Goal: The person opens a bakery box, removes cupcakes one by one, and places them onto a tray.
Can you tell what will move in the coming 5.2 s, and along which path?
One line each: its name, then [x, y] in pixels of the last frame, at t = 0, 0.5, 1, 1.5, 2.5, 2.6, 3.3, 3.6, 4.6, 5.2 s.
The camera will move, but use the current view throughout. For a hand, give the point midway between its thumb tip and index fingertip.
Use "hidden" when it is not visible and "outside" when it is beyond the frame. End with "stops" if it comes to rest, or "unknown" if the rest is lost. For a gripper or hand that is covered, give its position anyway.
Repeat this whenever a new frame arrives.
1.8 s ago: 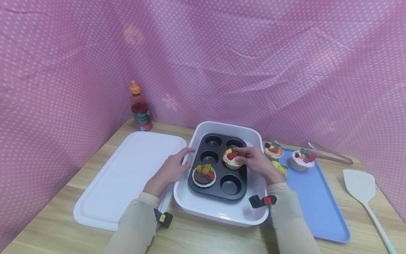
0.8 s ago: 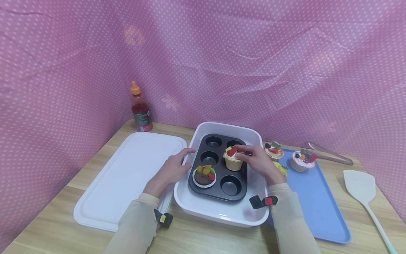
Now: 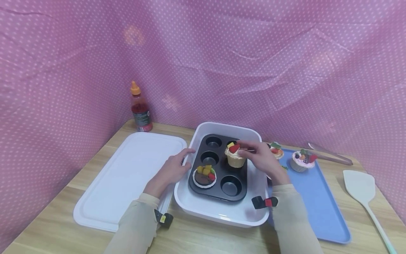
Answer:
cream cupcake with strawberry: [235, 155] [253, 148] [271, 149] [280, 151] [306, 166] [307, 167] [308, 175] [305, 178] [307, 182] [310, 184]
right hand: [235, 147] [253, 141] [271, 139] [282, 143] [305, 158] [307, 159] [307, 166] [304, 169] [304, 171] [308, 173]

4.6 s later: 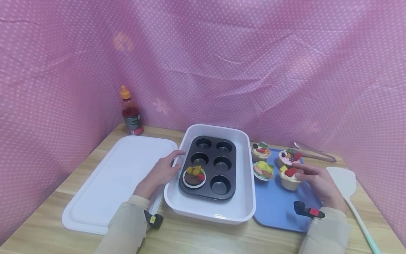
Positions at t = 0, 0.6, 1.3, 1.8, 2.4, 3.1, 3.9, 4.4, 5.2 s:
right hand: [290, 168] [293, 171] [296, 172] [297, 172] [303, 161] [283, 146] [254, 135] [238, 136] [217, 147]

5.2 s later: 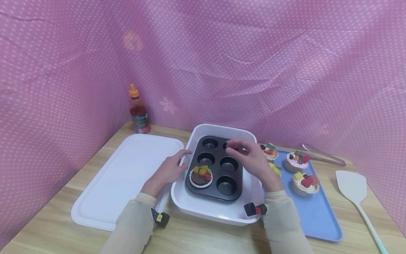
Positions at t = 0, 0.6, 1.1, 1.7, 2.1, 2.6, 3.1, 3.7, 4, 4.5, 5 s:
right hand: [225, 147] [214, 156] [208, 162] [201, 171] [198, 172] [198, 176] [198, 175] [197, 175] [196, 175] [196, 176] [196, 179]

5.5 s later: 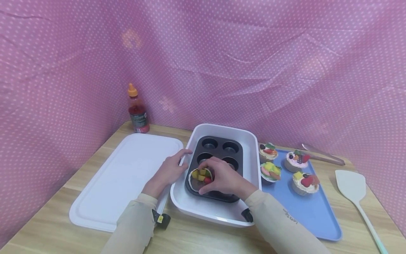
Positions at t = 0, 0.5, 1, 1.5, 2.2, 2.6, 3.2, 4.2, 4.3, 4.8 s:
chocolate cupcake with yellow fruit: [200, 179] [200, 180] [201, 181] [201, 182] [201, 182] [204, 180] [208, 173] [223, 155] [225, 154] [243, 147]
right hand: [196, 181] [196, 183] [197, 184] [197, 184] [197, 183] [198, 179] [203, 172] [221, 152] [224, 151] [244, 144]

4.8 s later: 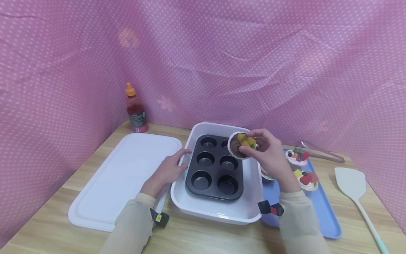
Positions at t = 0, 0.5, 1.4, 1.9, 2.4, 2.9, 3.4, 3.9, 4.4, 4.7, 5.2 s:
chocolate cupcake with yellow fruit: [242, 145] [265, 142] [301, 153] [296, 171] [291, 182] [288, 191] [284, 198] [281, 200] [278, 201] stops
right hand: [242, 142] [264, 138] [300, 150] [293, 166] [287, 175] [286, 185] [280, 191] [277, 194] [274, 195] stops

